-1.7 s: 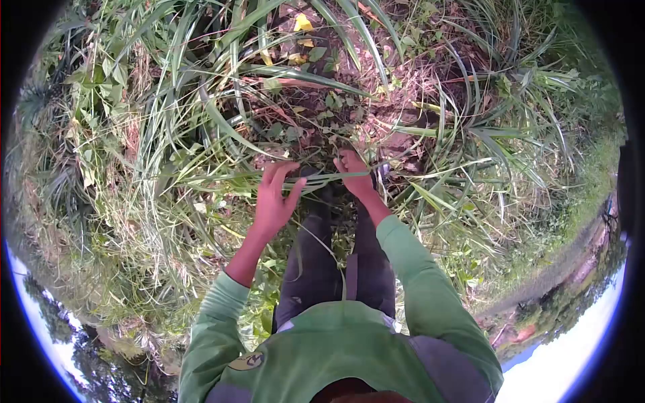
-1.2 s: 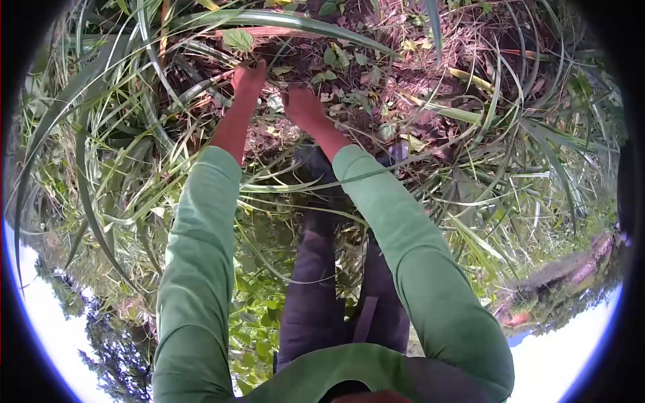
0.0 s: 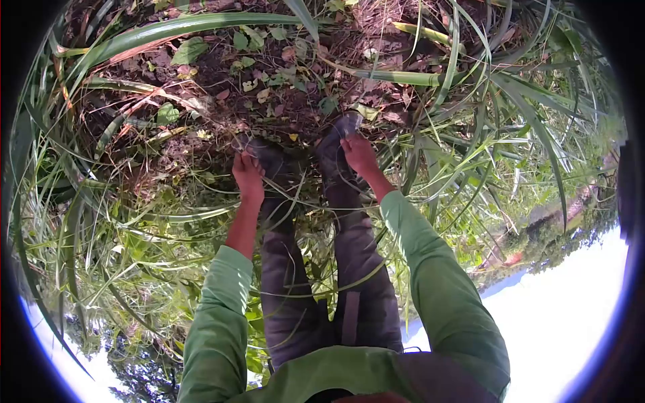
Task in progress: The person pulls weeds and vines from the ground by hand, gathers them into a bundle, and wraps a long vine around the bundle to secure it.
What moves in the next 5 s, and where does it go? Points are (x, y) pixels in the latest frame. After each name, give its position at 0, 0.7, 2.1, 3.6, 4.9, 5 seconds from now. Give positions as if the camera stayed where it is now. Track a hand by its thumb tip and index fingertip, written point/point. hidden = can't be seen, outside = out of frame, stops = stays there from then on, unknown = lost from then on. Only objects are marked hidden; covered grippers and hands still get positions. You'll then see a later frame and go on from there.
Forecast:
bundle of dry weed stems: (245, 149) (273, 160) (282, 156) (289, 149) (287, 147) (284, 145)
handful of dry weeds: hidden hidden (377, 121) (393, 107) (358, 136) (357, 136)
left hand: (246, 152)/(252, 155) (276, 161)/(282, 162) (284, 157)/(290, 158) (290, 151)/(294, 152) stops
right hand: (342, 140)/(348, 138) (395, 99)/(405, 91) (389, 131)/(389, 126) (387, 115)/(390, 116) (353, 147)/(354, 146) (352, 148)/(353, 147)

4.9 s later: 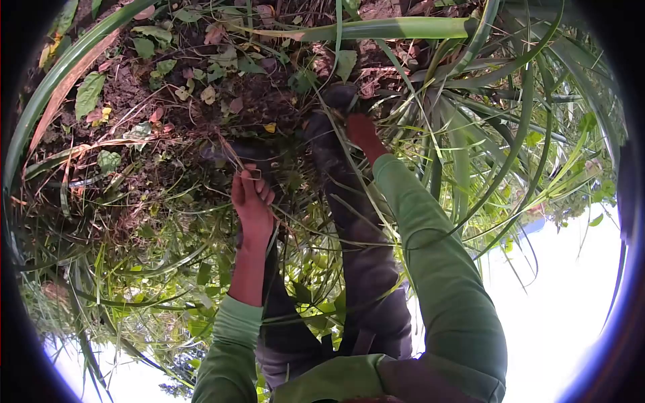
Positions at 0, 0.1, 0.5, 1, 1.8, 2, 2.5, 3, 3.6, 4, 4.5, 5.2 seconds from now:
bundle of dry weed stems: (243, 169) (238, 168) (223, 166) (228, 167) (223, 172) (221, 173) (216, 173) (216, 168) (217, 168) (212, 172) (195, 164) (188, 162)
handful of dry weeds: (355, 111) (353, 111) (345, 105) (342, 114) (339, 103) (341, 108) (349, 120) (342, 102) (342, 99) (341, 108) hidden hidden
left hand: (246, 172)/(253, 169) (243, 171)/(250, 169) (227, 172)/(235, 169) (231, 175)/(240, 172) (226, 178)/(235, 175) (225, 179)/(235, 178) (219, 178)/(228, 176) (219, 174)/(228, 171) (221, 174)/(230, 172) (216, 178)/(226, 176) (200, 188)/(196, 184) (123, 202)/(97, 204)
right hand: (349, 126)/(351, 125) (349, 128)/(350, 126) (340, 117)/(345, 112) (335, 127)/(338, 128) (333, 120)/(338, 120) (335, 123)/(339, 124) (342, 132)/(344, 139) (328, 112)/(342, 110) (333, 108)/(333, 109) (328, 118)/(329, 120) (184, 179)/(195, 170) (181, 176)/(188, 175)

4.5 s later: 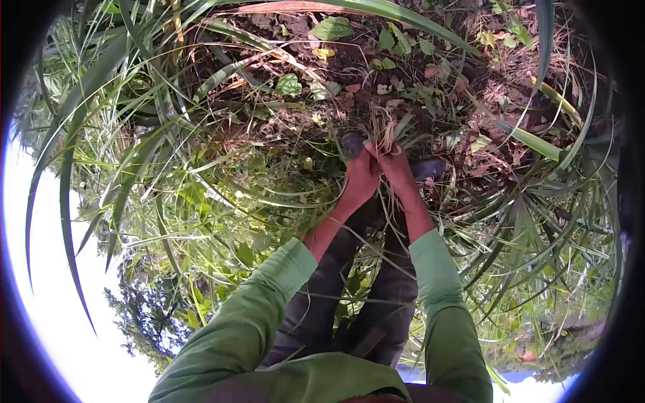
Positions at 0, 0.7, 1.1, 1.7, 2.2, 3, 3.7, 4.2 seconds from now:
bundle of dry weed stems: (382, 141) (370, 136) (366, 133) (364, 135) (371, 137) (393, 146) (374, 136) (364, 119)
clump of long green grass: hidden (223, 127) (233, 132) (245, 129) (255, 135) (255, 122) (285, 112) (328, 146)
left hand: (374, 158)/(372, 154) (262, 124)/(239, 107) (254, 134)/(241, 124) (259, 138)/(254, 123) (266, 131)/(270, 137) (262, 123)/(256, 126) (292, 120)/(287, 122) (361, 147)/(359, 133)
right hand: (370, 144)/(373, 145) (357, 141)/(361, 144) (353, 139)/(356, 143) (351, 145)/(356, 144) (357, 150)/(361, 152) (378, 155)/(382, 159) (353, 142)/(359, 140) (365, 127)/(369, 122)

